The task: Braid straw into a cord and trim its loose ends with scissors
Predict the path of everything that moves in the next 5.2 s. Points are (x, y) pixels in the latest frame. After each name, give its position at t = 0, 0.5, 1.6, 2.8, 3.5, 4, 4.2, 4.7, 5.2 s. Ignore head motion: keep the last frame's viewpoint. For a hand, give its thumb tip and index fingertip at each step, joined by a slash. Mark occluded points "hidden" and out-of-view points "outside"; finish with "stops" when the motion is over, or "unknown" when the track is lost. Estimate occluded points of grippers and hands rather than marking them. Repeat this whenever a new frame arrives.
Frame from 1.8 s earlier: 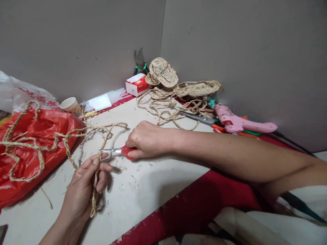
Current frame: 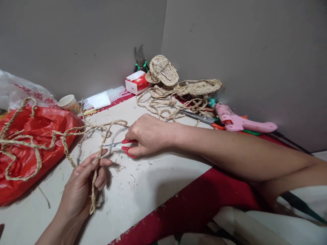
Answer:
small red-handled scissors: (121, 145) (120, 148) (120, 143) (119, 151) (121, 149) (119, 153) stops
right hand: (129, 150)/(136, 146) (129, 151)/(135, 148) (127, 147)/(134, 146) (126, 155)/(133, 148) (128, 152)/(132, 143) (126, 158)/(133, 149) (126, 158)/(133, 151) (127, 158)/(136, 153) (127, 156)/(139, 153)

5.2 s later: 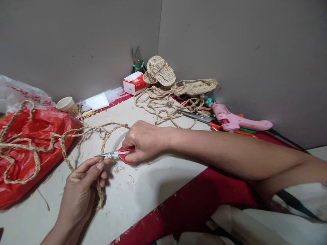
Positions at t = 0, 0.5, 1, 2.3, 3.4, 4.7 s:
small red-handled scissors: (117, 154) (112, 127) (121, 110) (117, 149) stops
long braided straw cord: (103, 146) (109, 152) (116, 143) (98, 144) (101, 143) (98, 144)
left hand: (105, 164)/(100, 159) (107, 165)/(109, 157) (111, 168)/(116, 165) (97, 159)/(97, 155) (102, 160)/(100, 153) (99, 160)/(97, 156)
right hand: (126, 157)/(137, 153) (107, 138)/(109, 149) (113, 115)/(115, 130) (123, 153)/(130, 144) (123, 156)/(132, 152) (123, 155)/(130, 148)

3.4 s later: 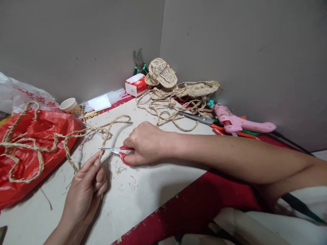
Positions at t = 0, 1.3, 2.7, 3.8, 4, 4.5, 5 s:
small red-handled scissors: (119, 150) (118, 151) (119, 154) (116, 130) (116, 123) (122, 111) (126, 99)
long braided straw cord: (104, 144) (101, 144) (106, 145) (107, 145) (114, 149) (126, 147) (127, 145)
left hand: (104, 161)/(102, 154) (101, 161)/(99, 156) (105, 162)/(103, 157) (104, 160)/(106, 158) (109, 165)/(110, 159) (120, 172)/(121, 176) (120, 174)/(127, 174)
right hand: (125, 156)/(134, 152) (125, 156)/(132, 149) (127, 158)/(135, 154) (114, 146)/(131, 147) (111, 134)/(116, 143) (120, 112)/(136, 125) (122, 103)/(140, 116)

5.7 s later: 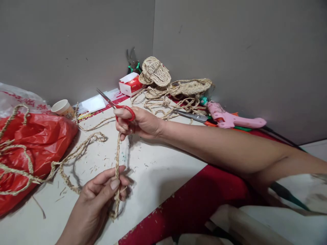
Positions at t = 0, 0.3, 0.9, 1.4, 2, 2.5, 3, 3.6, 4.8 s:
small red-handled scissors: (115, 106) (112, 110) (115, 152) (117, 149) (116, 139) (108, 137) (112, 125) (116, 154) (115, 159)
long braided straw cord: (118, 150) (103, 149) (99, 147) (98, 147) (104, 149) (107, 154) (107, 149) (95, 152) (101, 153)
left hand: (119, 179)/(122, 172) (109, 171)/(108, 159) (107, 170)/(100, 157) (108, 169)/(99, 154) (108, 173)/(103, 154) (115, 175)/(109, 165) (106, 171)/(106, 167) (96, 166)/(95, 160) (100, 166)/(103, 168)
right hand: (112, 111)/(127, 127) (106, 120)/(112, 130) (124, 158)/(135, 150) (125, 151)/(134, 149) (122, 144)/(133, 145) (100, 153)/(113, 155) (106, 142)/(124, 142) (123, 160)/(129, 150) (123, 166)/(131, 156)

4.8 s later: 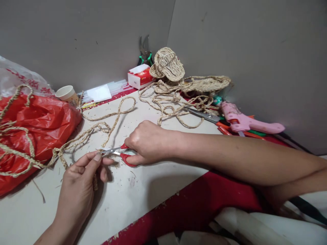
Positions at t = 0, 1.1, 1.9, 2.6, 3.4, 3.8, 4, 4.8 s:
small red-handled scissors: (119, 151) (118, 150) (118, 151) (119, 141) (119, 149) (118, 144) stops
long braided straw cord: (105, 143) (96, 143) (101, 142) (97, 141) (101, 142) (100, 141) stops
left hand: (103, 156)/(107, 158) (97, 156)/(96, 152) (103, 158)/(102, 153) (96, 155)/(100, 150) (101, 157)/(101, 151) (100, 157)/(101, 151) (100, 157)/(100, 151) (102, 157)/(93, 152)
right hand: (126, 158)/(135, 150) (126, 155)/(132, 146) (125, 156)/(134, 150) (126, 148)/(134, 144) (126, 154)/(135, 147) (126, 149)/(133, 147) stops

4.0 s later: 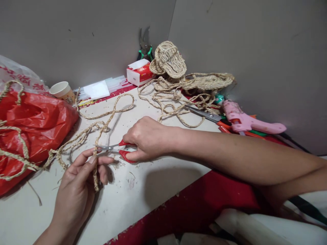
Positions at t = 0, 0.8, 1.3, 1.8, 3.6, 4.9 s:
small red-handled scissors: (118, 148) (116, 146) (117, 147) (118, 148) (115, 145) (115, 139)
left hand: (97, 159)/(97, 153) (100, 159)/(90, 154) (95, 156)/(96, 155) (97, 158)/(94, 158) (90, 157)/(88, 157) (94, 156)/(96, 152)
right hand: (125, 154)/(133, 147) (124, 152)/(132, 147) (125, 151)/(134, 145) (126, 152)/(134, 145) (123, 152)/(135, 150) (123, 146)/(133, 145)

